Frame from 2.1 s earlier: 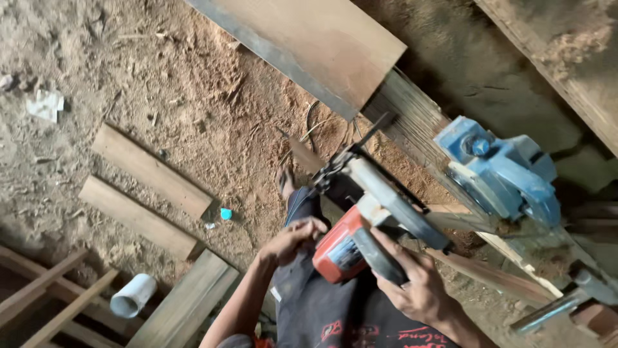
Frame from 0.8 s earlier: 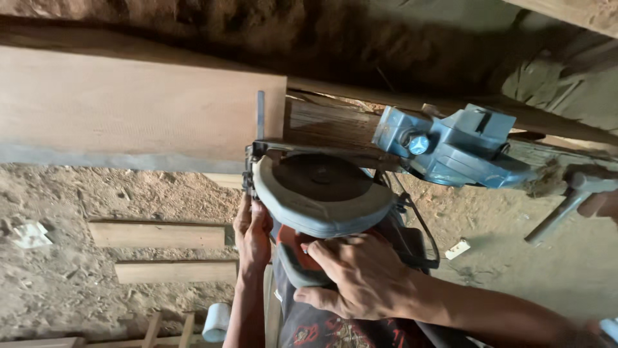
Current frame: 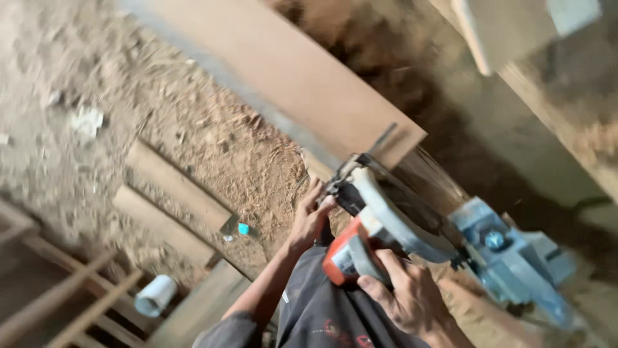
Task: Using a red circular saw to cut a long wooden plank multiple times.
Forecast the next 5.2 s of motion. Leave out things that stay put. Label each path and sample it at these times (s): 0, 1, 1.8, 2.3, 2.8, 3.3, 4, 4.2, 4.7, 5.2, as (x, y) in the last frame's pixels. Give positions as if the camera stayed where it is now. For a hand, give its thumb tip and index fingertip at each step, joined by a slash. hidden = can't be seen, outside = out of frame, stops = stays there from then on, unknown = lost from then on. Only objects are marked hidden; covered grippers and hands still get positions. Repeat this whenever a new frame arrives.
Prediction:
red circular saw: (377, 224) (353, 210) (323, 188) (304, 169) (270, 130) (228, 99) (156, 39) (135, 22) outside outside
yellow pencil: hidden hidden hidden hidden hidden hidden (146, 124) (130, 110) (92, 80) hidden
left hand: (334, 206)/(329, 186) (320, 188)/(314, 169) (335, 247)/(317, 199) (314, 231)/(296, 191) (278, 209)/(264, 172) (253, 181)/(238, 146) (203, 138)/(196, 107) (186, 124)/(180, 94) (149, 93)/(140, 66) (66, 34)/(99, 35)
right hand: (366, 284)/(370, 264) (355, 266)/(360, 247) (317, 239)/(327, 222) (290, 214)/(305, 203) (243, 183)/(265, 173) (207, 150)/(230, 141) (132, 88)/(165, 86) (117, 71)/(149, 70) (55, 23)/(97, 29) outside

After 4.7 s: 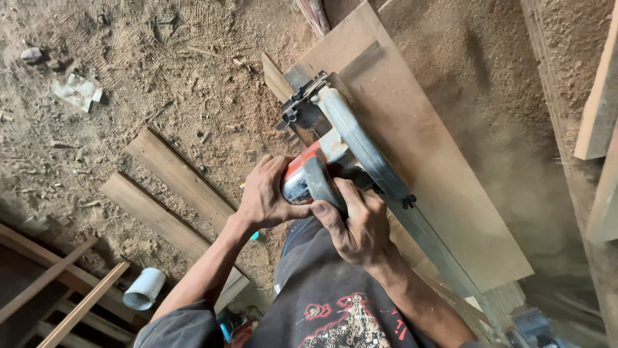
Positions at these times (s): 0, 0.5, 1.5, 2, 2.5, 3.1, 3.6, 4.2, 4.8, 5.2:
red circular saw: (336, 147) (306, 114) (268, 78) (234, 97) (215, 216) (255, 160) (267, 119) (265, 125) stops
light brown wooden plank: (420, 159) (420, 159) (420, 159) (420, 159) (420, 159) (434, 132) (450, 115) (470, 92) (408, 163) (291, 215)
left hand: (314, 213)/(296, 173) (277, 181)/(267, 144) (221, 138)/(221, 119) (185, 212)/(188, 124) (185, 256)/(218, 245) (271, 167)/(274, 173) (282, 119)/(283, 131) (295, 180)/(298, 187) (306, 285)/(302, 276) (296, 312)/(284, 297)
right hand: (318, 212)/(326, 192) (270, 166)/(289, 150) (228, 129)/(245, 103) (205, 234)/(225, 151) (238, 310)/(216, 262) (396, 182)/(439, 143) unknown

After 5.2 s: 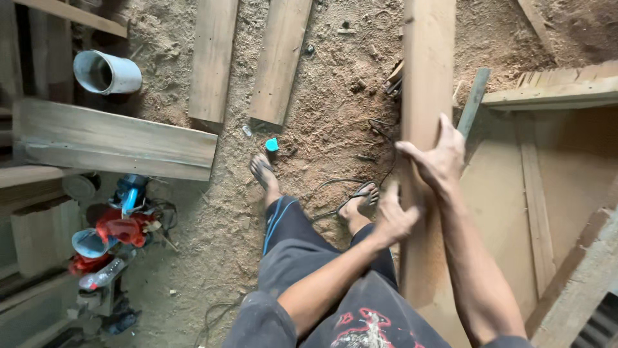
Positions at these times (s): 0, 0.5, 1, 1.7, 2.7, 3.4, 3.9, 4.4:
light brown wooden plank: (427, 145) (277, 109) (318, 73) (316, 78) (316, 42) (319, 57) stops
left hand: (426, 211)/(412, 190) (260, 131)/(260, 118) (246, 199)/(223, 184) (250, 128)/(247, 135) (247, 155)/(231, 154) (290, 141)/(295, 118) unknown
right hand: (400, 151)/(444, 119) (284, 121)/(288, 120) (316, 96)/(320, 96) (321, 73)/(321, 83) (301, 87)/(308, 94) (424, 197)/(420, 204) (433, 261)/(429, 258) outside

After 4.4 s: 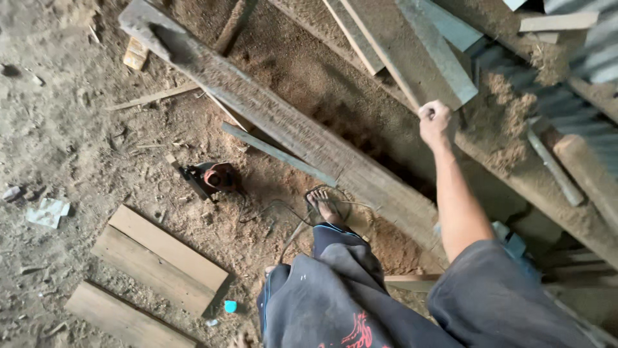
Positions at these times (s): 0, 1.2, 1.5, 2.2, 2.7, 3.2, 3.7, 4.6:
wooden plank with wide pale blue stripe: (410, 43) (390, 28) (389, 22) (298, 125) (269, 150) (249, 143) (229, 190) (234, 171)
yellow pencil: hidden hidden hidden hidden hidden (271, 274) (267, 297) (263, 319)
right hand: (426, 114)/(421, 114) (433, 81)/(459, 71) (422, 64)/(442, 60) (341, 154)/(346, 152) (325, 168)/(323, 166) (328, 170)/(317, 176) (282, 258)/(276, 230) (253, 108)/(257, 115)

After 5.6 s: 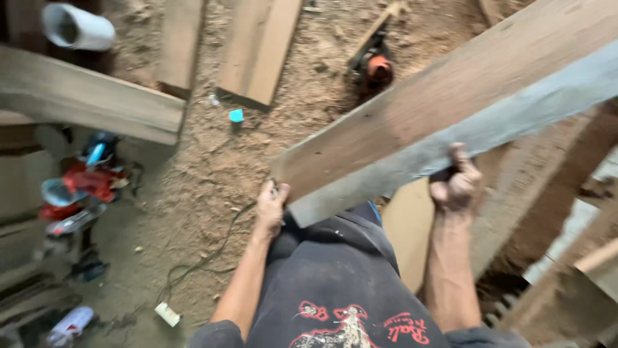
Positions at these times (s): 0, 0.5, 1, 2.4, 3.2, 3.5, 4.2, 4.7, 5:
wooden plank with wide pale blue stripe: (454, 106) (298, 54) (221, 35) (224, 46) (245, 44) (301, 64) (577, 191) (563, 205) (524, 186)
left hand: (292, 185)/(279, 175) (210, 176)/(195, 159) (188, 140)/(196, 136) (206, 117)/(203, 113) (167, 135)/(156, 131) (193, 128)/(186, 114) (498, 193)/(482, 185) (535, 241)/(564, 238) (580, 257)/(586, 252)
right hand: (459, 149)/(456, 136) (290, 78)/(290, 90) (223, 35)/(225, 51) (228, 26)/(233, 39) (246, 60)/(247, 65) (282, 99)/(277, 112) (453, 240)/(443, 240) (537, 347)/outside (476, 291)/(473, 299)

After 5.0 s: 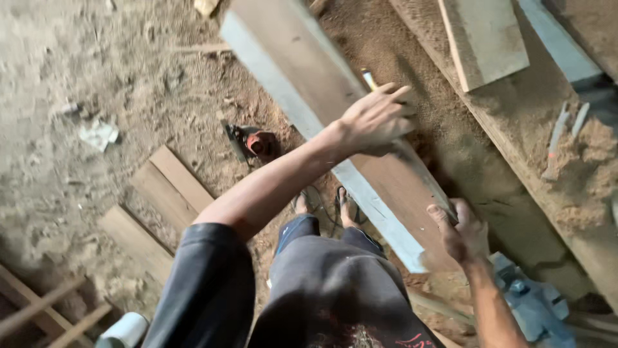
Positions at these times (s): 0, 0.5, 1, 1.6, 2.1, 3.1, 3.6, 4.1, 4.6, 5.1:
wooden plank with wide pale blue stripe: (343, 135) (364, 133) (360, 135) (367, 142) (367, 142) (367, 142) (367, 142) (342, 141) (256, 258) (178, 255)
yellow pencil: (371, 82) (349, 188) (346, 170) (344, 197) (343, 222) hidden hidden hidden hidden hidden
left hand: (401, 141)/(401, 132) (368, 176)/(357, 178) (359, 156)/(354, 156) (343, 181)/(341, 174) (350, 217)/(358, 211) (253, 151)/(262, 156) (239, 231)/(242, 235) (207, 279)/(211, 274) (207, 347)/(214, 334) outside
right hand: (432, 212)/(446, 214) (432, 176)/(438, 188) (415, 164)/(421, 146) (418, 173)/(425, 153) (362, 238)/(359, 233) (367, 292)/(375, 299) (355, 170)/(346, 160) (355, 195)/(352, 181) (276, 268)/(275, 267) (174, 250)/(185, 246)

